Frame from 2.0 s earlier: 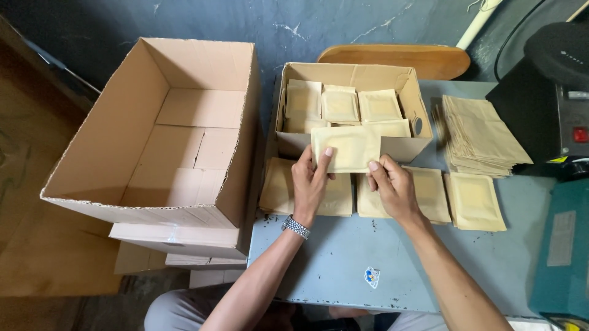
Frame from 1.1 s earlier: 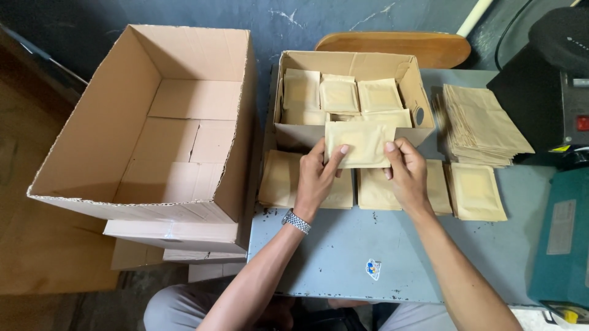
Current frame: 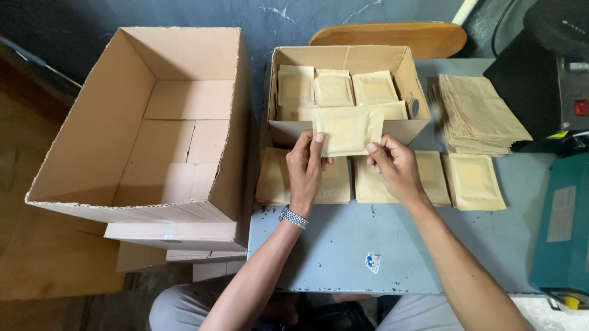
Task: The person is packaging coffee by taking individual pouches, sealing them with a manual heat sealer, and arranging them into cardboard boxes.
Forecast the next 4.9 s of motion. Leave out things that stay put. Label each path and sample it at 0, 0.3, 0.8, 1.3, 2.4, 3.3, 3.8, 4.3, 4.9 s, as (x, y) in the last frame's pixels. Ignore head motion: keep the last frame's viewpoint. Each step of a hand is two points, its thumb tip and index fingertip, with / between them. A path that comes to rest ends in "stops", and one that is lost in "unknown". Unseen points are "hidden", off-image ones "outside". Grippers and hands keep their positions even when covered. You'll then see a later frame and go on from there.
kraft paper coffee pouch: (348, 131) (348, 133) (362, 132) (463, 191) outside outside outside stops
left hand: (318, 137)/(327, 137) (316, 138)/(326, 137) (344, 148)/(340, 143) (440, 195)/(438, 194) (578, 208)/(573, 209) (553, 199)/(575, 187) (530, 217)/(577, 191) (542, 220)/(579, 194) (549, 222)/(585, 196)
right hand: (370, 144)/(371, 159) (399, 133)/(390, 156) outside/(573, 246) outside outside outside outside stops

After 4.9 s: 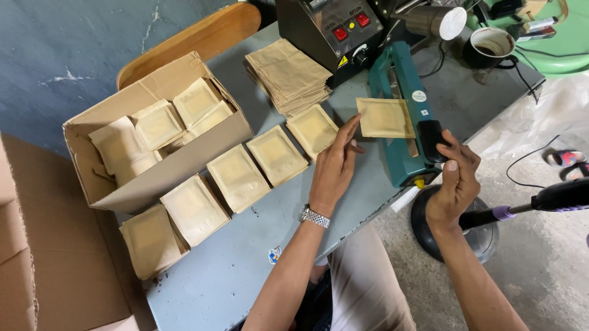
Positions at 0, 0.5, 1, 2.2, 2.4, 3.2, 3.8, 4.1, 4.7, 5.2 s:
kraft paper coffee pouch: (385, 118) (385, 118) (384, 120) (391, 129) (387, 121) stops
teal heat sealer lever with black grip: (421, 105) (420, 106) (421, 104) (431, 91) (428, 101) (425, 105) stops
left hand: (352, 146)/(356, 114) (353, 145)/(358, 114) (358, 151)/(365, 119) (365, 119)/(368, 126) (367, 113)/(369, 119) (350, 129)/(359, 119) (349, 132)/(360, 121) (348, 132)/(360, 121) stops
right hand: (450, 161)/(437, 148) (450, 162)/(437, 147) (451, 160)/(440, 146) (470, 131)/(456, 120) (460, 150)/(450, 140) (456, 160)/(440, 151) stops

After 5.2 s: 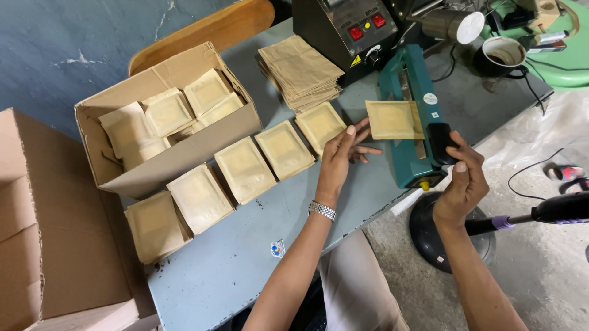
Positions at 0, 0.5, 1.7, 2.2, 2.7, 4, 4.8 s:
kraft paper coffee pouch: (395, 120) (395, 120) (280, 155) (214, 181) (221, 177) (218, 179) (177, 158)
left hand: (353, 129)/(368, 120) (355, 130)/(365, 116) (285, 192)/(246, 170) (175, 166)/(192, 177) (180, 168)/(190, 174) (176, 172)/(185, 175) (162, 170)/(161, 169)
right hand: (461, 162)/(448, 151) (462, 162)/(448, 151) (286, 148)/(287, 131) (185, 168)/(194, 166) (201, 160)/(208, 163) (200, 165)/(210, 165) (191, 163)/(205, 169)

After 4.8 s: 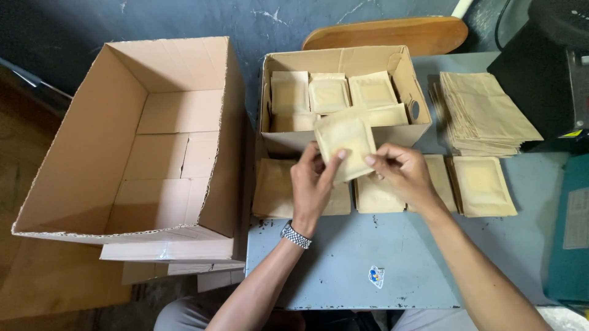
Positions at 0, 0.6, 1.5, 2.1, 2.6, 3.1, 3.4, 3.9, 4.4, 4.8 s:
kraft paper coffee pouch: (346, 145) (374, 160) (379, 138) (353, 167) (355, 141) (363, 178) (367, 171) (363, 179) (348, 170) (353, 132)
left hand: (343, 153)/(335, 150) (359, 164)/(357, 166) (353, 159)/(360, 175) (322, 148)/(326, 171) (351, 156)/(347, 158) (365, 176)/(363, 195) (338, 155)/(348, 158) (345, 158)/(346, 171) (322, 149)/(329, 157) (354, 164)/(341, 147)
right hand: (364, 159)/(369, 169) (366, 150)/(370, 156) (366, 153)/(374, 159) (350, 191)/(359, 193) (376, 149)/(368, 167) (368, 172)/(360, 151) (366, 165)/(369, 153) (372, 151)/(375, 164) (359, 169)/(364, 182) (363, 157)/(365, 174)

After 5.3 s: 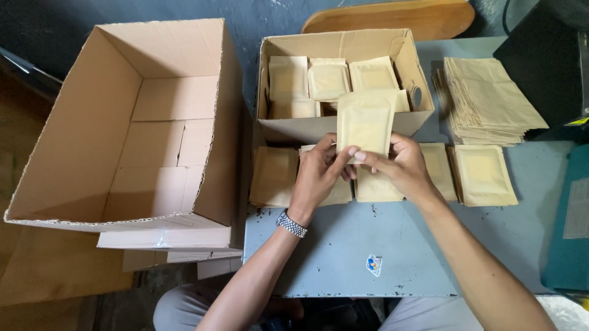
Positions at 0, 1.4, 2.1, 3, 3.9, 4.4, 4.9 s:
kraft paper coffee pouch: (365, 127) (368, 149) (369, 156) (338, 131) (468, 126) (428, 165) (428, 166)
left hand: (354, 152)/(352, 148) (341, 150)/(337, 122) (350, 148)/(347, 145) (311, 132)/(312, 132) (350, 153)/(348, 142) (361, 165)/(363, 147) (374, 180)/(376, 163)
right hand: (353, 152)/(363, 156) (384, 131)/(387, 115) (366, 146)/(371, 140) (388, 130)/(379, 137) (486, 121)/(502, 109) (448, 156)/(448, 149) (447, 164)/(445, 154)

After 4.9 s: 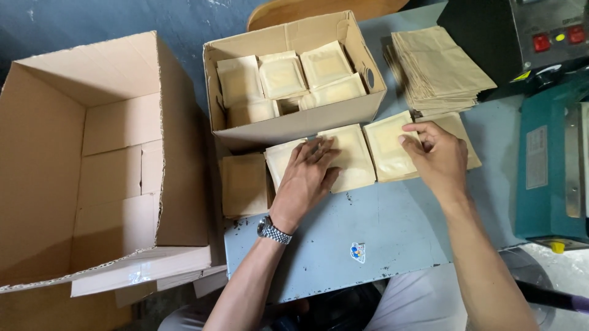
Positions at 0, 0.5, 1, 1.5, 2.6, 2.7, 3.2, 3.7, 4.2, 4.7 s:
stack of kraft coffee pouches: (245, 185) (245, 185) (245, 185) (245, 185) (249, 185) (250, 185) (240, 188) (227, 200) (216, 195) (216, 195)
left hand: (340, 171)/(339, 154) (341, 170)/(339, 152) (351, 180)/(349, 154) (302, 149)/(305, 135) (229, 153)/(238, 145) (223, 158)/(231, 147) (235, 218)/(231, 221) (214, 231)/(209, 206) (228, 204)/(224, 177) (250, 145)/(251, 122)
right hand: (407, 141)/(404, 132) (403, 139)/(406, 128) (379, 171)/(378, 149) (366, 174)/(364, 153) (289, 207)/(284, 186) (287, 211)/(281, 188) (252, 221)/(243, 194) (258, 218)/(246, 197) (266, 190)/(256, 167) (342, 83)/(330, 70)

